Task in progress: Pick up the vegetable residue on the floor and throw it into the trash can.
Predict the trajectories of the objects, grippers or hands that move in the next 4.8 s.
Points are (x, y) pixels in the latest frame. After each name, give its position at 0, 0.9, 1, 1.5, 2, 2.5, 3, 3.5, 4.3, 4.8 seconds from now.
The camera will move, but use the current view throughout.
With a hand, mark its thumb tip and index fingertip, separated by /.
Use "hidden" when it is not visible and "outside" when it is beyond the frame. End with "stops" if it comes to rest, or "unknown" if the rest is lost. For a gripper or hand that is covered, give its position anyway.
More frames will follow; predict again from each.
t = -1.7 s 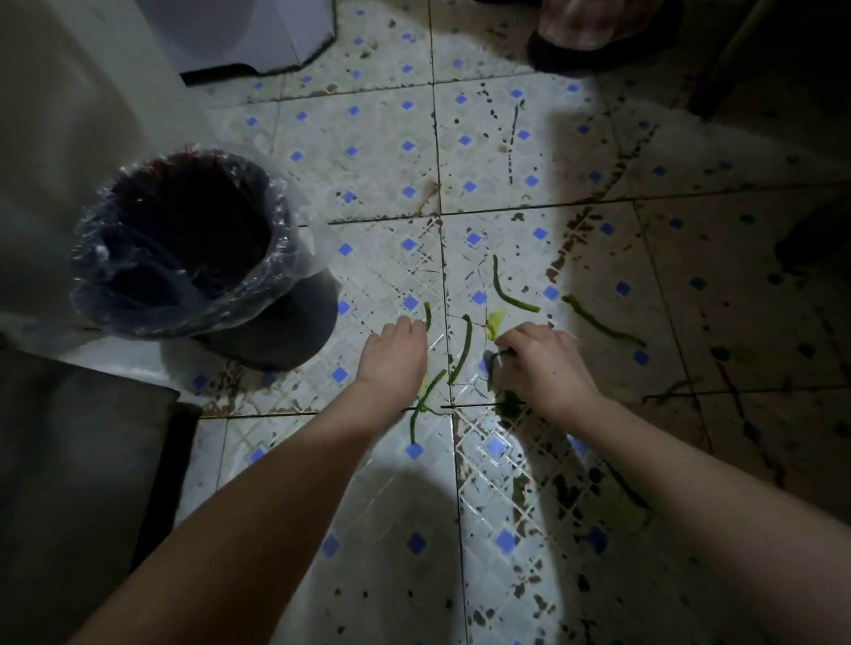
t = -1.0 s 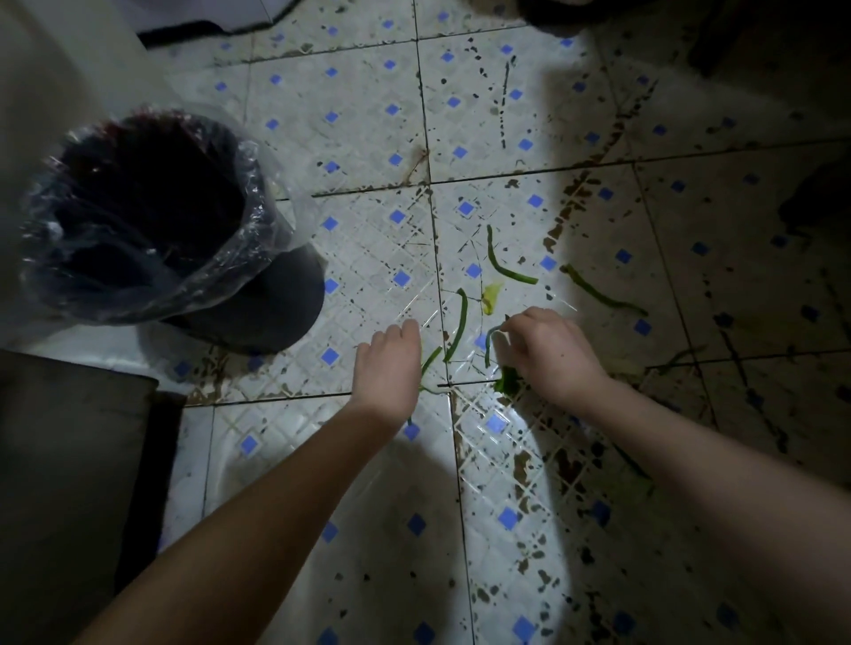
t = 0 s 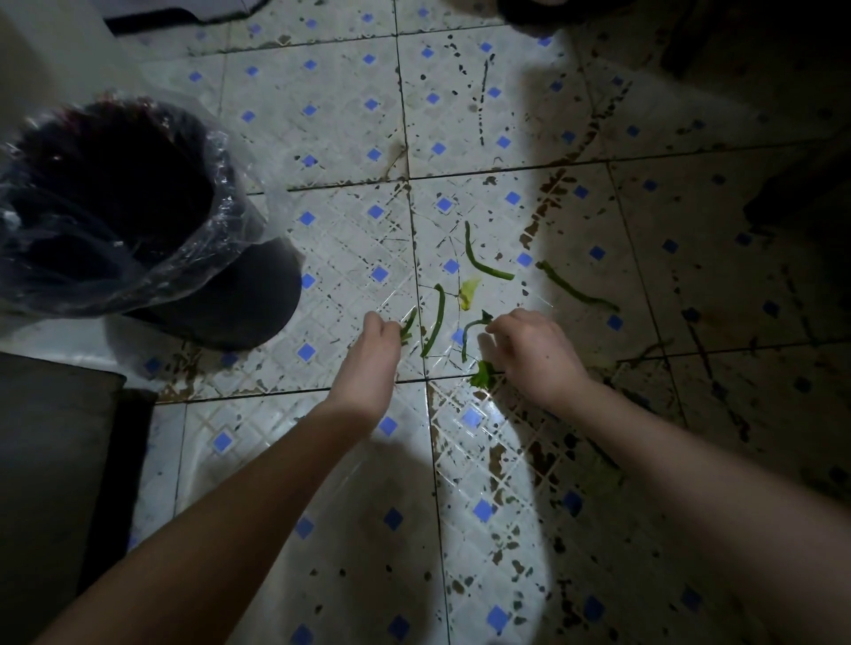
green bean and pale leaf scraps: (407, 327) (393, 353) (392, 354) (384, 365) (377, 374) (376, 373) (379, 375) (380, 333) (381, 324) (357, 314)
slightly curved green bean: (437, 321) (437, 321) (437, 321) (437, 321) (437, 321) (436, 325) (438, 350) (450, 308) (451, 315) (458, 321)
thin hooked green stem: (467, 332) (467, 332) (465, 339) (463, 354) hidden hidden hidden hidden hidden hidden
dark green leaf scrap: (483, 376) (475, 366) (470, 356) hidden hidden hidden hidden hidden hidden hidden
small yellow-green leaf: (468, 291) (468, 291) (468, 291) (468, 291) (468, 291) (468, 291) (468, 291) (465, 295) (460, 302) (465, 329)
left hand: (380, 366)/(396, 330) (367, 383)/(387, 345) (365, 385)/(384, 346) (367, 379)/(372, 369) (346, 377)/(364, 367) (357, 386)/(363, 365) (350, 381)/(356, 392) (345, 348)/(363, 332) (341, 346)/(363, 321) (318, 373)/(333, 334)
right hand: (488, 334)/(485, 329) (479, 371)/(466, 364) (481, 358)/(467, 355) (478, 344)/(460, 340) (464, 337)/(443, 333) (454, 344)/(425, 332) (462, 344)/(445, 334) (471, 324)/(464, 301) (465, 323)/(467, 316) (474, 328)/(468, 313)

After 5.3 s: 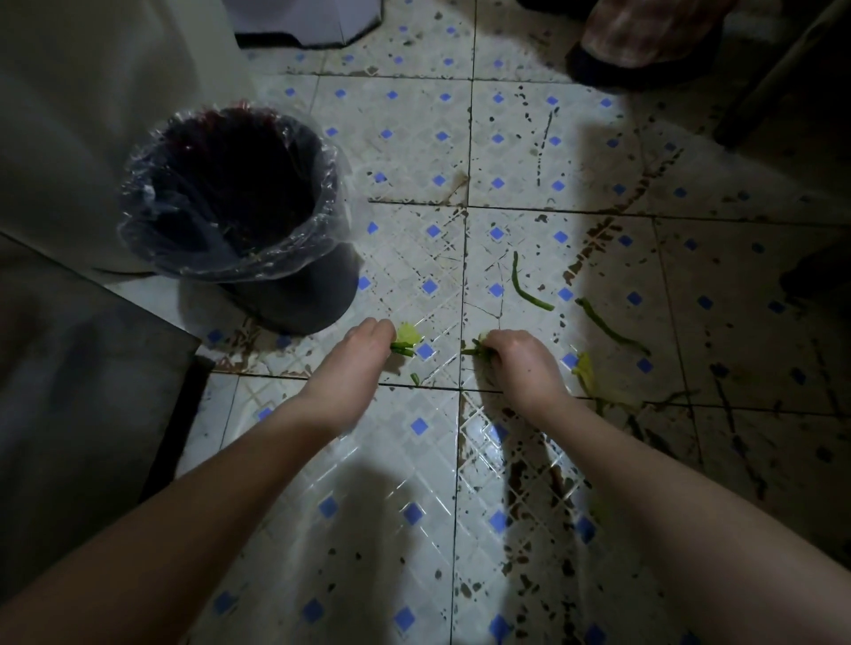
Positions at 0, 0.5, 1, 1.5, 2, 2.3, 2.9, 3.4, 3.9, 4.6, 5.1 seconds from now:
green bean and pale leaf scraps: (404, 340) (418, 368) (434, 378) (430, 360) (397, 289) (318, 225) (241, 245) (241, 245) (241, 245) hidden hidden
slightly curved green bean: (476, 350) (475, 358) (495, 355) (493, 349) (459, 319) (423, 264) (328, 164) (246, 188) hidden hidden hidden
left hand: (371, 353)/(390, 342) (388, 371)/(405, 359) (406, 383)/(421, 366) (392, 370)/(416, 349) (343, 335)/(369, 291) (248, 244)/(272, 224) (146, 212)/(185, 160) (147, 241)/(171, 202) (200, 245)/(220, 201) (430, 286)/(444, 261) (499, 311)/(515, 285)
right hand: (503, 354)/(484, 352) (495, 361)/(486, 361) (513, 360)/(503, 354) (518, 352)/(499, 346) (484, 319)/(466, 314) (450, 263)/(430, 262) (343, 156)/(329, 163) (251, 173)/(242, 160) (327, 190)/(316, 180) (596, 319)/(578, 280) (613, 348)/(610, 340)

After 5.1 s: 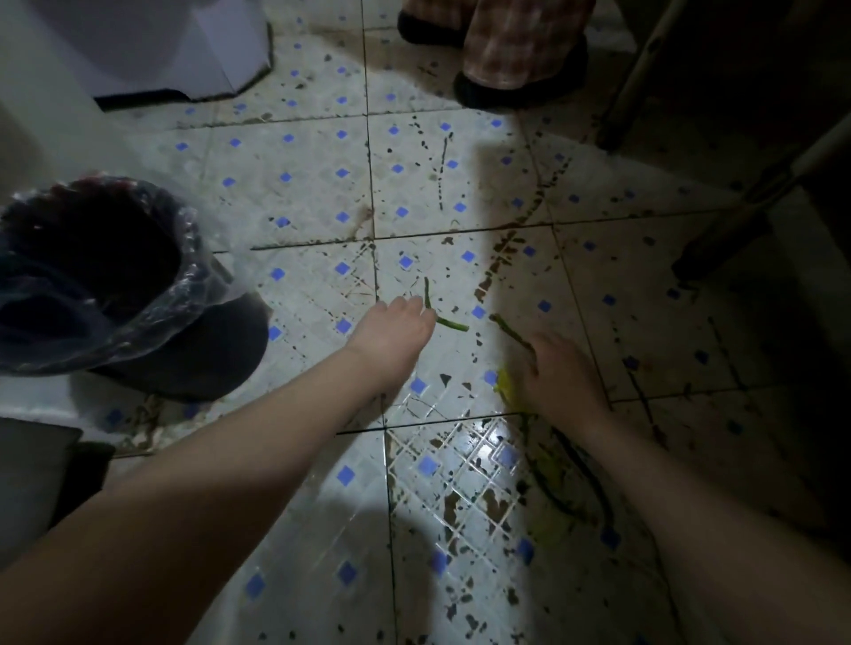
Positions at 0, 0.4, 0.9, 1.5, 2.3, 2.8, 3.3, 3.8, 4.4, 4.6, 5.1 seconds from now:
L-shaped green bean: (436, 317) (436, 317) (457, 336) (442, 374) (454, 374) (459, 378) (477, 421) (504, 451) (565, 491) (563, 504) (569, 481)
long yellow leaf: (507, 388) (507, 388) (507, 388) (507, 388) (507, 388) (537, 366) (577, 434) (575, 449) (651, 447) (664, 456) (664, 458)
long dark green bean: (592, 479) (592, 479) (592, 479) (592, 479) (592, 479) (592, 479) (592, 479) (586, 465) (643, 456) (657, 462) (655, 466)
curved dark green bean: (548, 489) (548, 489) (548, 489) (548, 489) (548, 489) (548, 489) (548, 489) (548, 489) (561, 506) (564, 507) (573, 484)
left hand: (407, 342)/(420, 314) (419, 354)/(446, 319) (414, 354)/(443, 321) (426, 377)/(434, 360) (431, 374)/(438, 362) (430, 383)/(444, 370) (461, 417)/(457, 418) (486, 449)/(491, 447) (548, 472)/(556, 470) (546, 484)/(555, 476) (542, 457)/(548, 447)
right hand: (523, 361)/(521, 353) (540, 360)/(537, 337) (529, 358)/(526, 338) (526, 366)/(524, 347) (502, 397)/(514, 390) (542, 370)/(548, 375) (581, 447)/(584, 435) (578, 460)/(585, 462) (653, 458)/(656, 457) (670, 469)/(676, 449) (669, 474)/(670, 462)

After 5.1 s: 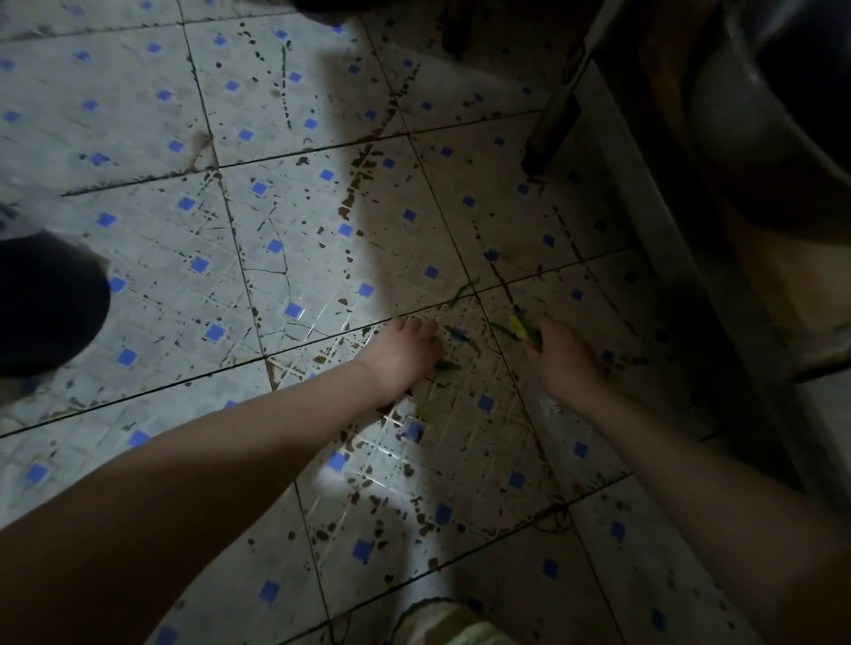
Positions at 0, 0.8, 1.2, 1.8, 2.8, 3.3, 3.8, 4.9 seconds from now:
L-shaped green bean: (445, 364) (278, 268) (35, 180) outside hidden hidden hidden hidden
long yellow leaf: (519, 326) (393, 291) (255, 235) (34, 184) outside hidden hidden hidden
long dark green bean: (505, 330) (349, 321) (142, 274) outside hidden hidden hidden hidden
curved dark green bean: (448, 366) (277, 270) (15, 180) hidden hidden hidden hidden hidden
left hand: (418, 348)/(425, 341) (215, 281)/(245, 254) outside outside outside outside (136, 229)/(132, 190) (360, 299)/(355, 284)
right hand: (523, 338)/(526, 329) (410, 304)/(412, 311) (272, 242)/(284, 245) (48, 192)/(70, 186) outside outside (312, 198)/(310, 178) (475, 308)/(458, 298)

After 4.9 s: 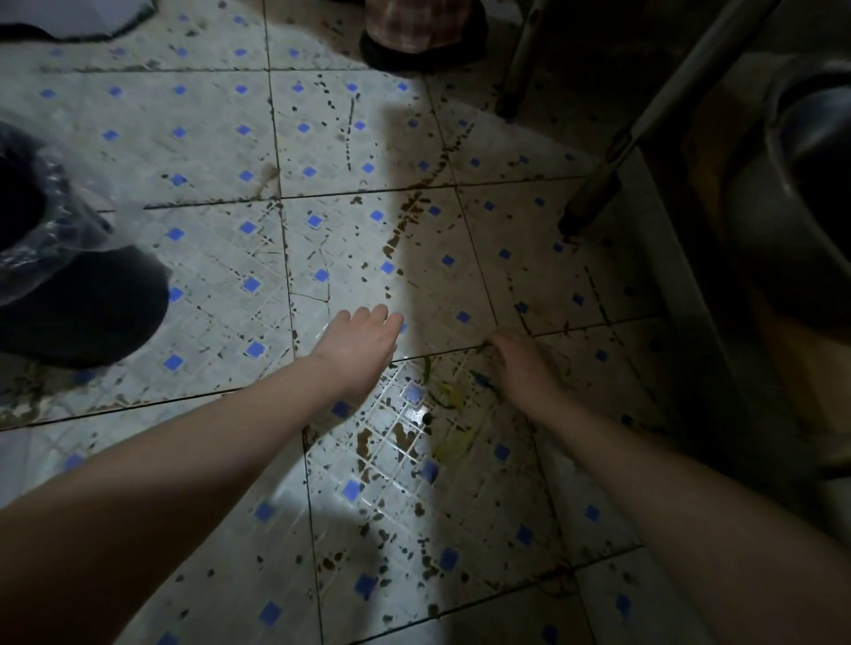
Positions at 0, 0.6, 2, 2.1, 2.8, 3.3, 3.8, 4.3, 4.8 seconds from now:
left hand: (396, 337)/(393, 322) (402, 338)/(398, 327) (410, 362)/(432, 348) (410, 362)/(430, 350) (369, 368)/(387, 356) (357, 382)/(373, 371) (379, 389)/(404, 375) (426, 414)/(447, 399) (409, 414)/(427, 406)
right hand: (502, 358)/(487, 346) (500, 360)/(483, 340) (514, 389)/(506, 366) (515, 385)/(510, 366) (456, 384)/(459, 388) (466, 399)/(453, 388) (504, 408)/(491, 398) (540, 415)/(532, 416) (512, 429)/(494, 414)

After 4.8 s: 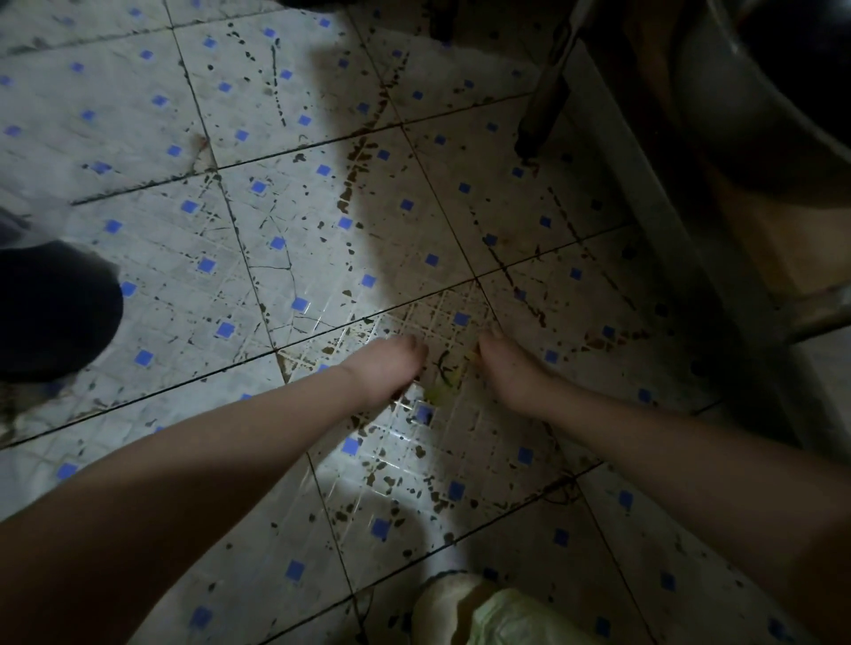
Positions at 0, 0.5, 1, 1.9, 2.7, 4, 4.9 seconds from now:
flat yellow-green leaf: (440, 388) (440, 388) (449, 388) (478, 391) (453, 356) (452, 356) (444, 345)
left hand: (393, 364)/(410, 353) (334, 358)/(359, 343) (347, 358)/(374, 339) (423, 365)/(442, 347) (334, 349)/(359, 337) (331, 343)/(353, 316) (337, 325)/(351, 317)
right hand: (497, 359)/(478, 349) (446, 374)/(444, 374) (454, 385)/(452, 375) (495, 387)/(487, 376) (477, 354)/(474, 358) (460, 354)/(464, 354) (455, 348)/(464, 346)

